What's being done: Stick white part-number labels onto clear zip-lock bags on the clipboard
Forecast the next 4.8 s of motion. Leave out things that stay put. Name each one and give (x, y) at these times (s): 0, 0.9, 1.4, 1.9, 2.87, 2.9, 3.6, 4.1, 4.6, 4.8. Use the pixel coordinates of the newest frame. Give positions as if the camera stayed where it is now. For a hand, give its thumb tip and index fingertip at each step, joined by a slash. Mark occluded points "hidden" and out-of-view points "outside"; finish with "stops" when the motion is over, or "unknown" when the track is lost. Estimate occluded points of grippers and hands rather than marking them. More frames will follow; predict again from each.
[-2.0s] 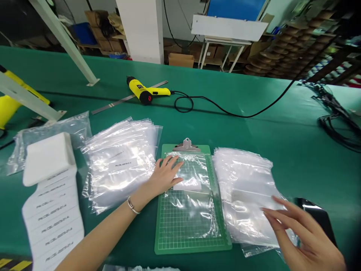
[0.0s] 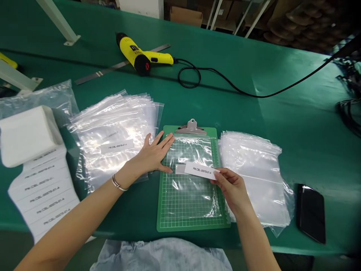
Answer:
white part-number label: (201, 171) (209, 122) (216, 121) (211, 123) (216, 122) (217, 122) (196, 169) (190, 167) (196, 165) (195, 166)
left hand: (173, 171)/(175, 138) (172, 170)/(174, 138) (170, 169)/(177, 139) (172, 173)/(177, 140) (171, 173)/(177, 139) (171, 174)/(177, 139) (168, 173)/(176, 139) (166, 168)/(175, 140) (167, 165)/(175, 141) (169, 171)/(177, 139)
right hand: (214, 174)/(214, 171) (214, 131)/(215, 131) (220, 131)/(221, 135) (217, 133)/(218, 133) (221, 133)/(221, 134) (221, 133)/(221, 135) (209, 167)/(208, 167) (202, 164)/(202, 165) (208, 163)/(209, 165) (207, 162)/(206, 163)

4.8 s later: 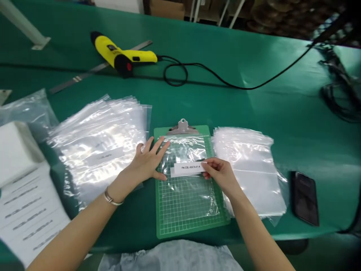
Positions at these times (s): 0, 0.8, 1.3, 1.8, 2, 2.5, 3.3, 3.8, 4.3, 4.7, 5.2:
white part-number label: (190, 168) (189, 171) (189, 172) (186, 171) (184, 170) (187, 169) (185, 168) (185, 147) (142, 142) hidden outside
clear zip-lock bag: (189, 178) (189, 178) (189, 178) (189, 178) (189, 178) (189, 178) (189, 178) (193, 156) hidden hidden hidden
right hand: (201, 163)/(201, 164) (195, 167)/(196, 168) (195, 167)/(196, 168) (195, 167)/(195, 169) (195, 166)/(194, 170) (198, 161)/(199, 176) (195, 184)/(202, 163) (198, 170)/(201, 148) (180, 211)/(178, 185) unknown

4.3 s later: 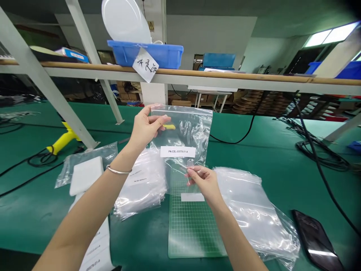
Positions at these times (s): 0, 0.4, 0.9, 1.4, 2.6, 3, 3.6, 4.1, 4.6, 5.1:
white part-number label: (178, 152) (168, 137) (138, 144) hidden hidden (147, 179) stops
clear zip-lock bag: (180, 151) (171, 133) (142, 147) (139, 177) (146, 181) stops
black smartphone: (316, 241) (316, 241) hidden hidden (323, 232) (217, 184) (202, 184) (199, 184) (198, 185) (198, 191)
left hand: (167, 116)/(163, 107) (153, 90)/(156, 97) (118, 107)/(129, 115) (148, 184)/(147, 172) unknown
right hand: (188, 169)/(187, 171) (179, 163)/(180, 161) (156, 171)/(158, 175) (151, 188)/(154, 188) (307, 237)/(348, 246) (206, 199)/(229, 186) (199, 209)/(201, 185) (195, 210)/(197, 184) (197, 202)/(196, 185) (207, 198)/(200, 182)

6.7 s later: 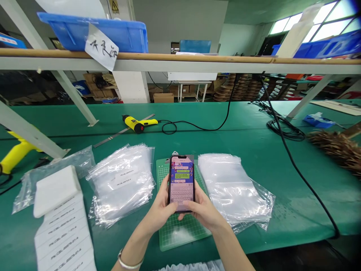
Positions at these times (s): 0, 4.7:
black smartphone: (182, 183) (196, 182)
right hand: (182, 203)/(180, 176) (199, 189)/(193, 172)

